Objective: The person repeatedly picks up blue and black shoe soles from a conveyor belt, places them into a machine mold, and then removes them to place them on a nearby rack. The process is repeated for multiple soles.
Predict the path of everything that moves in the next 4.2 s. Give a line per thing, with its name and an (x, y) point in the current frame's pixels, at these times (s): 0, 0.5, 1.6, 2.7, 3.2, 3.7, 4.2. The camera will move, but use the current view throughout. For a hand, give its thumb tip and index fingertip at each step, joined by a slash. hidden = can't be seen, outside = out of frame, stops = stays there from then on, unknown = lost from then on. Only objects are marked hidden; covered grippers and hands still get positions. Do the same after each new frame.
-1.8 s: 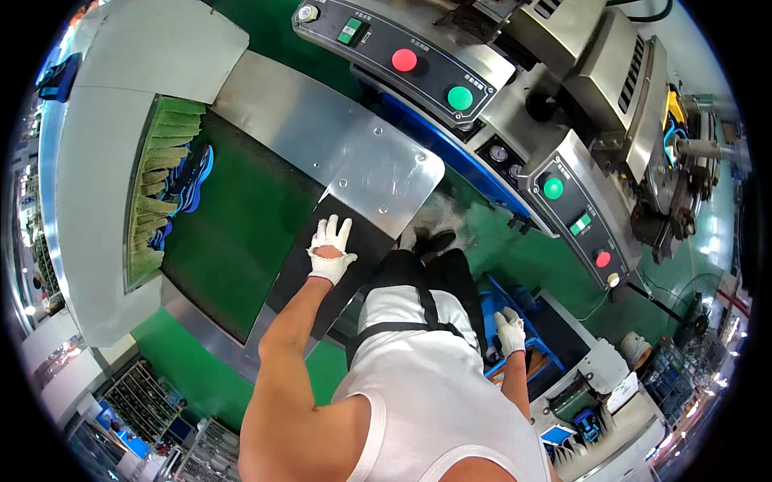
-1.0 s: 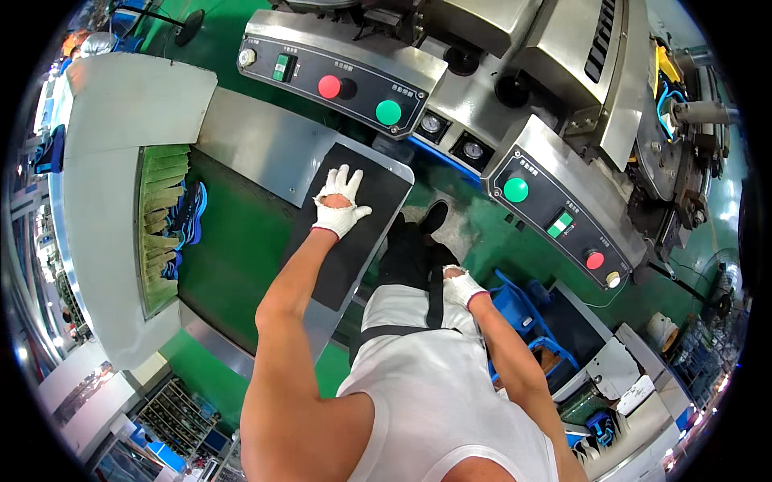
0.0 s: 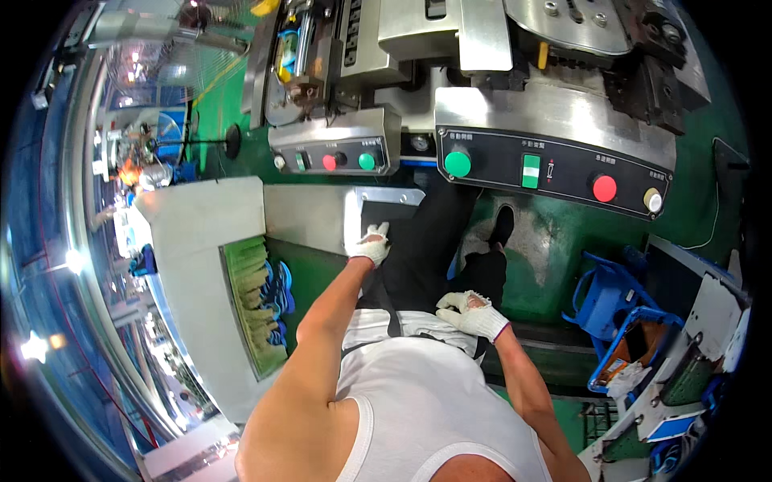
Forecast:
blue and black shoe: (287, 54) (287, 54) (287, 54) (314, 48) (247, 54) (284, 206) (297, 207)
blue and black shoe: (280, 289) (280, 289) (291, 280) (375, 215) (386, 200) (259, 48) (335, 20)
left hand: (388, 245)/(385, 222) (387, 218)/(393, 208) (300, 293)/(288, 282) (315, 33)/(288, 11) (225, 70)/(208, 53) (277, 219)/(264, 210) (296, 228)/(283, 217)
right hand: (439, 315)/(441, 308) (404, 282)/(410, 279) (446, 252)/(458, 241) (394, 278)/(414, 209) (387, 269)/(417, 199) (253, 51)/(264, 43) (319, 15)/(334, 6)

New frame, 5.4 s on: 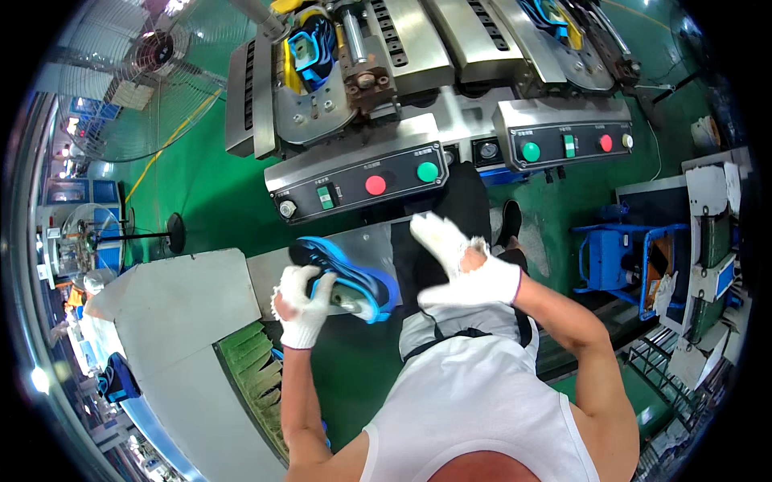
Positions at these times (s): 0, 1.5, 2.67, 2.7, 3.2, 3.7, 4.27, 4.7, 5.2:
blue and black shoe: (347, 280) (716, 211) hidden hidden (733, 209) stops
blue and black shoe: (545, 14) (545, 14) (545, 14) (545, 14) (545, 14) (545, 14) (503, 14) outside (508, 214)
blue and black shoe: hidden hidden (339, 441) (335, 442) (352, 369) (453, 221) (577, 223) (593, 211) (585, 26)
left hand: (331, 274)/(318, 272) (468, 269)/(465, 254) (329, 456)/(330, 459) (327, 458)/(326, 461) (347, 387)/(340, 386) (486, 264)/(483, 233) outside outside (500, 229)/(515, 215)
right hand: (426, 298)/(417, 224) (726, 215)/(732, 220) (559, 177)/(556, 154) (562, 181)/(560, 157) (479, 255)/(474, 227) (469, 262)/(470, 231) (568, 269)/(566, 261) (589, 253)/(593, 264) (598, 49)/(595, 50)

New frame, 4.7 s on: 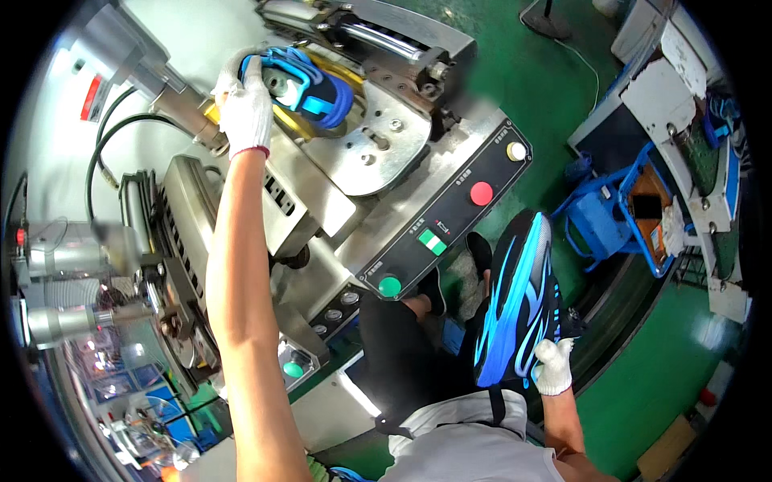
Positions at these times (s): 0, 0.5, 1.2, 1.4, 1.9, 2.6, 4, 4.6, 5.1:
blue and black shoe: (299, 87) (392, 378) (372, 379) (372, 383) (381, 399) (694, 307) hidden hidden hidden
blue and black shoe: (521, 301) (360, 89) (327, 89) (310, 94) (281, 80) stops
blue and black shoe: hidden hidden hidden hidden hidden hidden (371, 479) (332, 436) (335, 375)
left hand: (255, 56)/(253, 51) (389, 398)/(392, 390) (380, 412)/(388, 394) (390, 407)/(385, 391) (385, 390)/(384, 378) unknown
right hand: (536, 341)/(552, 339) (402, 108)/(419, 90) (324, 81)/(335, 63) (309, 99)/(331, 77) (368, 309)/(364, 262) (618, 364)/(637, 340) (529, 271)/(528, 247) (341, 407)/(346, 385) (355, 401)/(335, 364)

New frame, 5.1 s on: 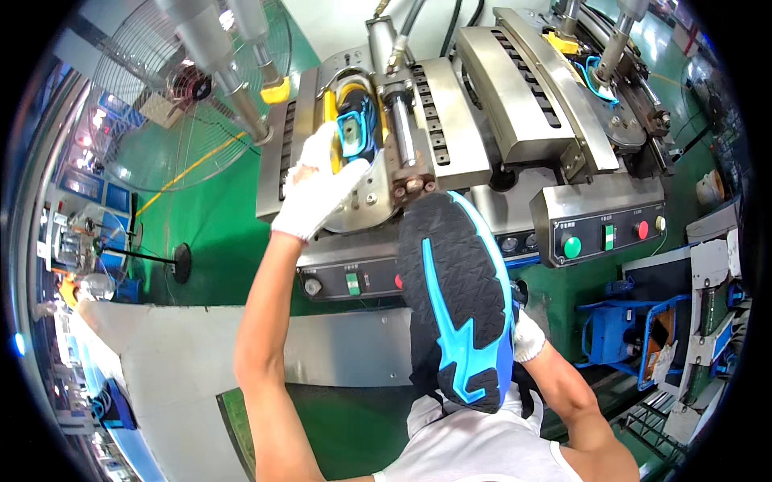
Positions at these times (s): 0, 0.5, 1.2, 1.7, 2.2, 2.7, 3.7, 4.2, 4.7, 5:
blue and black shoe: (355, 127) (335, 126) (314, 359) (321, 355) (332, 365) (386, 360) (718, 306) (730, 304) stops
blue and black shoe: (461, 301) (528, 311) (362, 160) (367, 131) (347, 122) stops
left hand: (366, 167)/(330, 127) (340, 103)/(312, 91) (318, 373)/(297, 366) (334, 382)/(314, 375) (335, 381)/(311, 367) (375, 357)/(369, 352) (519, 365)/(530, 340) (488, 362)/(486, 346) (342, 436)/(328, 439) outside
right hand: (498, 328)/(469, 291) (551, 336)/(527, 303) (375, 156)/(370, 147) (353, 130)/(369, 118) (317, 208)/(328, 157) (432, 361)/(443, 302) (721, 301)/(721, 313) (707, 301)/(717, 299) (533, 315)/(532, 292) (545, 296)/(538, 275)

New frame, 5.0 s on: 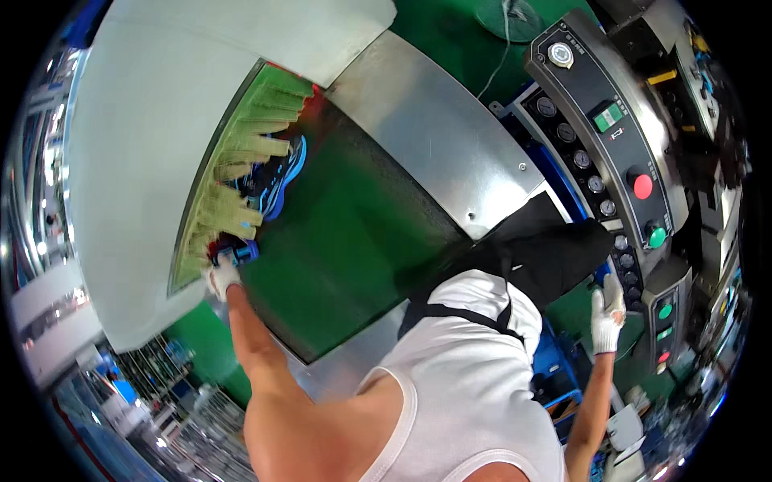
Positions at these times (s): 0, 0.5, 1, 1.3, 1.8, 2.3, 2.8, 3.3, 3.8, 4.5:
blue and black shoe: (733, 267) (733, 267) (733, 267) (733, 267) (733, 267) (707, 233) (728, 314) (608, 294) (610, 271) (600, 288)
blue and black shoe: (234, 251) (237, 251) (376, 216) (451, 217) (599, 339) (601, 360) (618, 369) (727, 284) (714, 244) (736, 280)
left hand: (223, 254)/(214, 266) (220, 254)/(218, 259) (354, 226)/(343, 217) (427, 223)/(429, 209) (665, 354)/(696, 353) (726, 239)/(732, 227) unknown
right hand: (598, 294)/(610, 276) (606, 327)/(617, 315) (575, 293)/(590, 267) (481, 249)/(496, 227) (585, 349)/(587, 338) (582, 375)/(567, 380) (596, 381)/(597, 379) (734, 290)/(723, 295) (716, 233)/(717, 247) (634, 255)/(660, 256)

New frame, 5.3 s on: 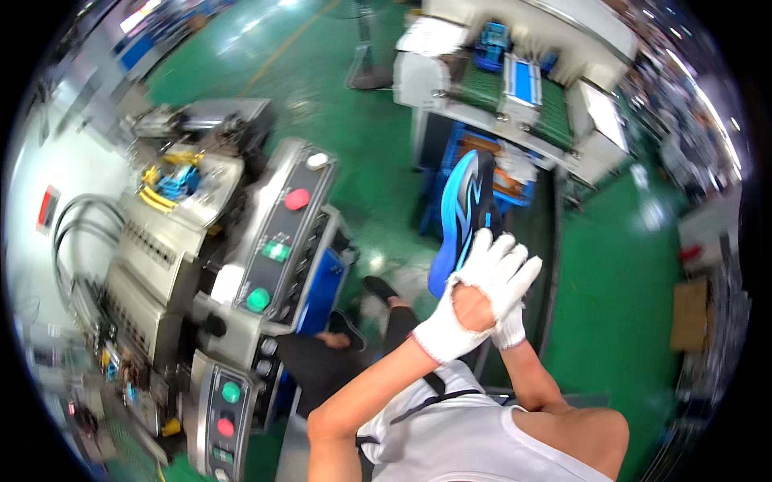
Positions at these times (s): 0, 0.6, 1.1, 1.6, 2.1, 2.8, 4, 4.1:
blue and black shoe: (464, 223) (573, 110) (570, 93) (570, 93) (570, 93) hidden hidden hidden
blue and black shoe: (123, 375) (123, 375) (123, 375) (123, 375) (123, 375) (130, 359) outside outside
blue and black shoe: outside outside outside outside outside (250, 392) (120, 372) (121, 363)
left hand: (517, 298)/(530, 263) (399, 353)/(391, 338) (325, 419)/(321, 416) outside outside (131, 359)/(109, 359) outside outside
right hand: (460, 295)/(458, 284) (577, 97)/(581, 92) (483, 193)/(495, 180) (362, 288)/(357, 267) (330, 349)/(316, 330) (282, 392)/(257, 372) (109, 361)/(111, 351) (111, 357)/(113, 346)

